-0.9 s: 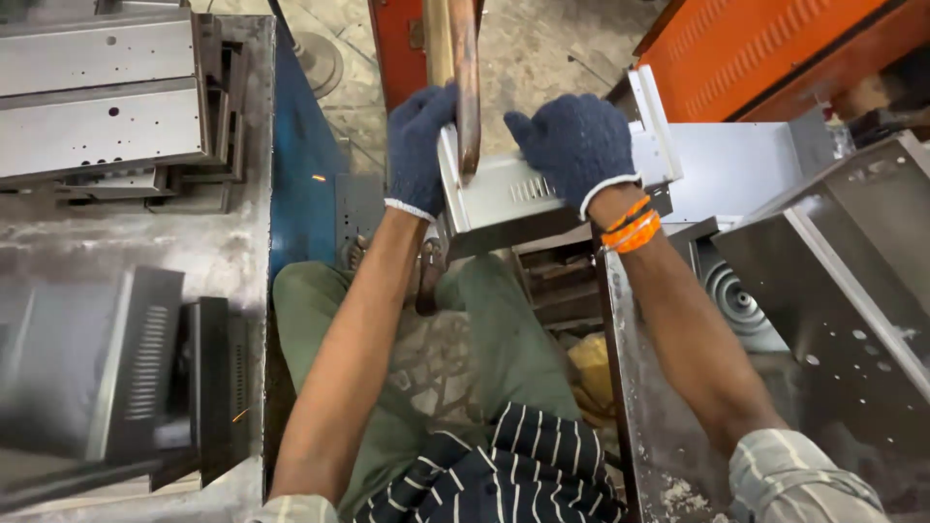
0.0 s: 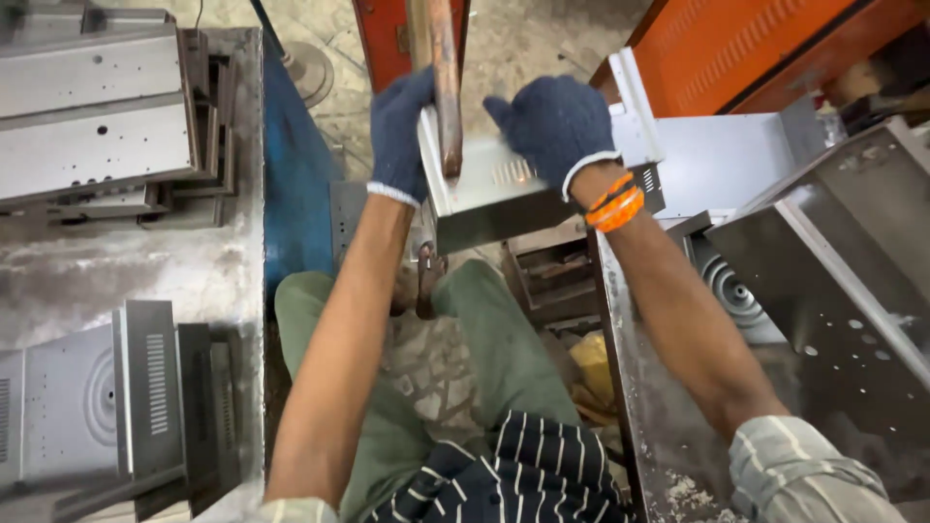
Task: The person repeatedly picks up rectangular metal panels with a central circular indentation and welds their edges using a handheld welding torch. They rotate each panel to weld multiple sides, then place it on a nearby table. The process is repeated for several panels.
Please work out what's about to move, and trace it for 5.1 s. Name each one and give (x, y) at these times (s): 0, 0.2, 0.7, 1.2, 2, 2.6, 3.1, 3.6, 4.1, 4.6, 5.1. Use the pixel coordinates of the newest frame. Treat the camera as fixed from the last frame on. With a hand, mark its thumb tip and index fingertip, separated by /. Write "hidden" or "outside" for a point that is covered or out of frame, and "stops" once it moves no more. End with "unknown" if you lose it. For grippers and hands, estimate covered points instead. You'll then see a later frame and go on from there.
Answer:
vented sheet-metal housing with circular indentation: (538, 171) (541, 175) (529, 215) (534, 311) (393, 284) (365, 189) (352, 145) (357, 150) (372, 134) stops
left hand: (427, 69)/(441, 80) (431, 89)/(447, 89) (402, 132)/(416, 151) (314, 226)/(350, 201) (439, 237)/(411, 279) (437, 146)/(399, 179) (430, 97)/(393, 119) (430, 98)/(394, 121) (444, 78)/(412, 95) (445, 73)/(414, 87) (450, 84)/(416, 100)
right hand: (489, 102)/(529, 129) (492, 108)/(529, 131) (482, 172)/(527, 201) (567, 243)/(562, 285) (546, 247)/(539, 232) (489, 141)/(481, 166) (474, 114)/(477, 95) (489, 101)/(476, 112) (503, 72)/(490, 87) (505, 69)/(496, 98) (504, 82)/(491, 104)

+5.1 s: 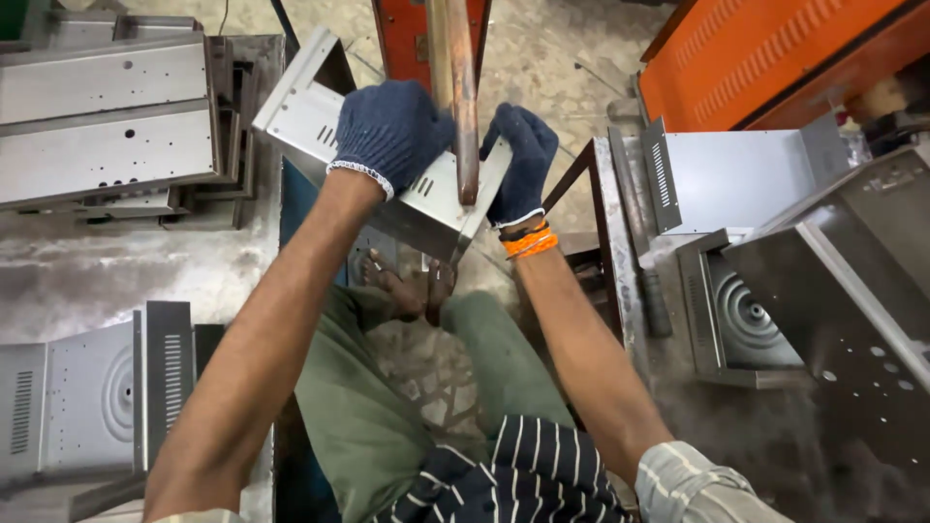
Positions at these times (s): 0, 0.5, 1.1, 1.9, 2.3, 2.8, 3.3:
vented sheet-metal housing with circular indentation: (378, 167) (371, 173) (370, 246) (533, 352) (701, 423) outside outside
left hand: (453, 116)/(419, 130) (451, 132)/(411, 148) (450, 201)/(407, 229) (668, 342)/(593, 358) (795, 358)/(725, 378) outside (772, 281)/(761, 290)
right hand: (506, 116)/(493, 136) (504, 125)/(494, 131) (510, 189)/(503, 215) (686, 295)/(653, 318) (845, 417)/(815, 379) outside outside

